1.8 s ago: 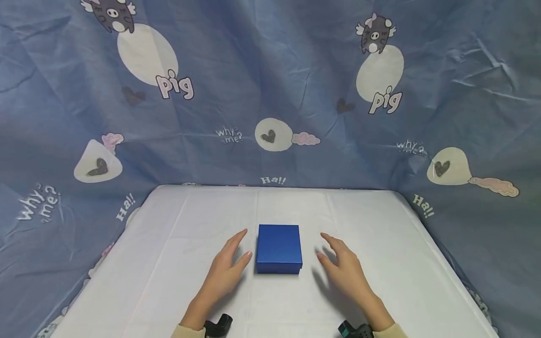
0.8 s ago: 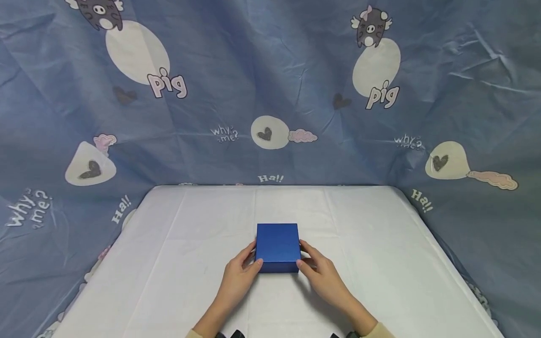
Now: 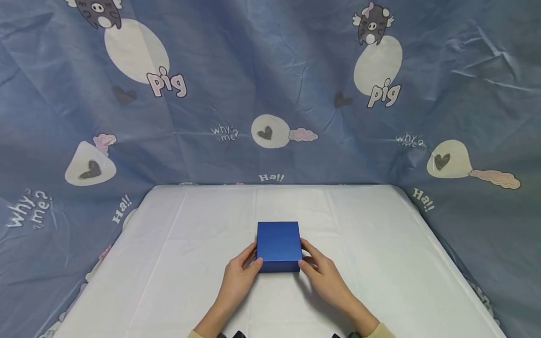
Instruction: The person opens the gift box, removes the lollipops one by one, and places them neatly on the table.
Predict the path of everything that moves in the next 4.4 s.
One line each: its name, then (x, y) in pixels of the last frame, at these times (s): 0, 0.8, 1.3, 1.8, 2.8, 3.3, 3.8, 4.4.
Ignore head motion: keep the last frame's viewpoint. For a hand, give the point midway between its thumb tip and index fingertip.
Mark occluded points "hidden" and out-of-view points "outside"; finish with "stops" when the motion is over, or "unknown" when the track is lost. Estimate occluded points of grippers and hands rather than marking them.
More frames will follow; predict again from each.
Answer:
blue gift box lid: (279, 241) (279, 239) (280, 237) (277, 231) (233, 225) (215, 230) (206, 232) (202, 230)
left hand: (253, 249) (254, 248) (254, 246) (250, 239) (203, 237) (186, 242) (178, 241) (176, 241)
right hand: (294, 249) (295, 248) (295, 247) (292, 242) (251, 236) (234, 236) (225, 238) (222, 237)

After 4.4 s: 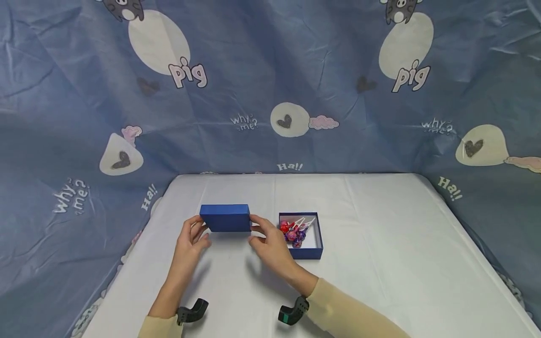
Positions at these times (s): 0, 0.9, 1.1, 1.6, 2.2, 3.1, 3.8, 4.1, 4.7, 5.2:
blue gift box lid: (226, 219) (224, 226) (225, 229) (229, 232) stops
left hand: (201, 229) (193, 227) (193, 230) (198, 236) (201, 241) (203, 230) (263, 223) (274, 226) (277, 232) (278, 234)
right hand: (245, 226) (242, 233) (243, 236) (244, 243) (244, 246) (245, 236) (280, 212) (291, 208) (293, 212) (293, 215)

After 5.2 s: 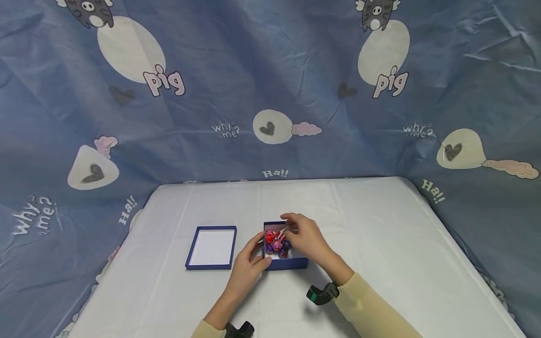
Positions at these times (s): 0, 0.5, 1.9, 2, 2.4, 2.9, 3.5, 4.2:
red lollipop: (270, 237) (270, 241) (270, 242) (271, 242) (271, 239) (272, 236) (279, 228) (291, 217)
right hand: (278, 224) (277, 229) (271, 234) (271, 234) (273, 231) (275, 228) (281, 220) (296, 210)

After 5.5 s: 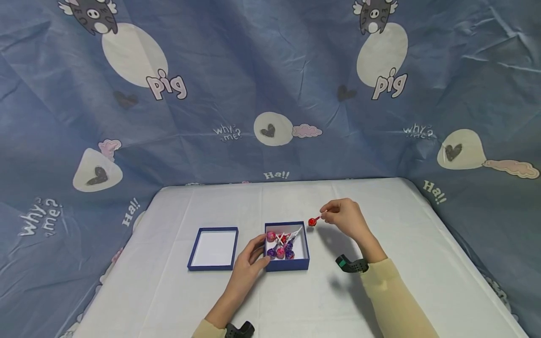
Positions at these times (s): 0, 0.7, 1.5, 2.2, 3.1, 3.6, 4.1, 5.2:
right hand: (316, 214) (321, 220) (324, 228) (323, 231) (328, 227) (325, 218) (313, 216) (288, 231)

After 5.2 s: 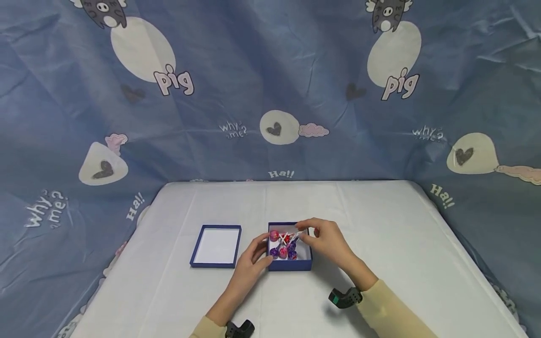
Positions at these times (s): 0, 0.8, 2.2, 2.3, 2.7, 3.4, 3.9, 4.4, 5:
pink lollipop: (283, 252) (283, 252) (285, 252) (285, 252) (284, 249) (288, 241) (297, 234) (310, 227) (321, 231)
right hand: (293, 231) (288, 238) (288, 243) (288, 243) (288, 240) (292, 232) (303, 225) (314, 221) (326, 224)

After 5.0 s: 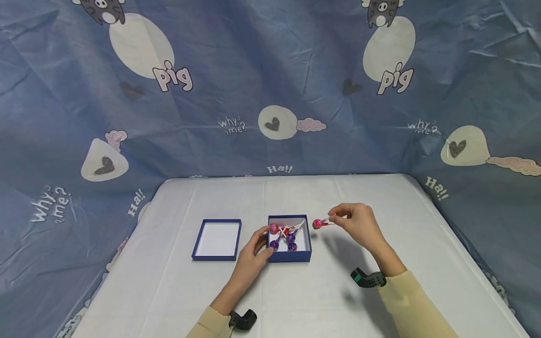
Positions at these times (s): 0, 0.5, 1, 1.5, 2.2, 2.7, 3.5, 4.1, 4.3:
pink lollipop: (319, 223) (319, 229) (317, 234) stops
right hand: (324, 217) (324, 223) (323, 228) (328, 231) stops

